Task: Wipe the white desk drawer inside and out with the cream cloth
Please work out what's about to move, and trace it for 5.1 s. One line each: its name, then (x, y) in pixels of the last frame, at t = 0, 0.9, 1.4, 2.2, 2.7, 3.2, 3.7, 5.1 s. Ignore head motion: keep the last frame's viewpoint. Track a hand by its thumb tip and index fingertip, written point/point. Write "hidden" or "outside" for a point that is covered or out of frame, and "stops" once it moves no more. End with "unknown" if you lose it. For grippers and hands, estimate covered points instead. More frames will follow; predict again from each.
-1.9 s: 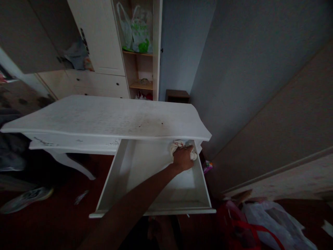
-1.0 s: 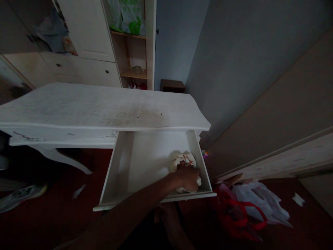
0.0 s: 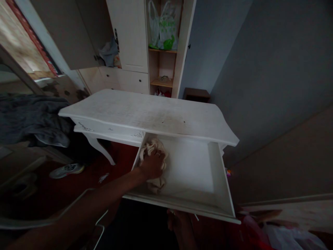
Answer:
cream cloth: (155, 161) (158, 160) (163, 164) (188, 169) (194, 170) (197, 170) (195, 180) (163, 182)
left hand: (161, 166)/(166, 154) (166, 149)/(163, 144) (174, 157)/(171, 151) (203, 165)/(199, 157) (210, 165)/(207, 158) (214, 165)/(212, 159) (213, 180)/(211, 174) (149, 177)/(154, 168)
right hand: (174, 207)/(169, 211) (174, 207)/(167, 216) (174, 207)/(170, 214) (173, 203)/(171, 196) (173, 203)/(171, 197) unknown

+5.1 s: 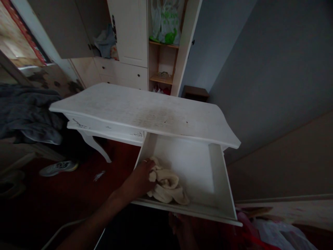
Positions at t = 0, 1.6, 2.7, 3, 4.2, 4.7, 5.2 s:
cream cloth: (165, 184) (222, 191) (199, 167) (201, 161) (160, 117) stops
white desk drawer: (183, 176) (183, 176) (183, 176) (183, 176) (179, 175) (180, 171) (181, 155)
left hand: (151, 179)/(156, 170) (238, 209)/(237, 207) (203, 192)/(206, 159) (206, 179)/(208, 159) (160, 121)/(159, 107) stops
right hand: (176, 211)/(172, 212) (174, 202)/(172, 196) (177, 210)/(170, 210) (178, 210)/(171, 210) (177, 206)/(170, 212) (182, 198)/(176, 203) (183, 165)/(180, 169)

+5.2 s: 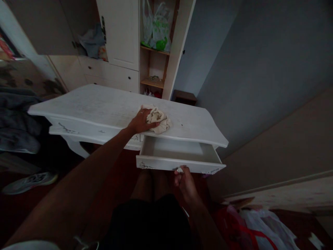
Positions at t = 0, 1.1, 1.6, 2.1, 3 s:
cream cloth: (157, 119) (157, 120) (156, 120) (151, 120) (164, 148)
white desk drawer: (180, 156) (177, 146) stops
left hand: (158, 125)/(155, 112) (157, 125)/(154, 111) (155, 125)/(153, 111) (150, 126)/(149, 114) (172, 157)/(173, 146)
right hand: (181, 165)/(178, 170) (178, 142)/(173, 147) (177, 142)/(175, 149) (207, 126)/(208, 130) (208, 127)/(206, 132)

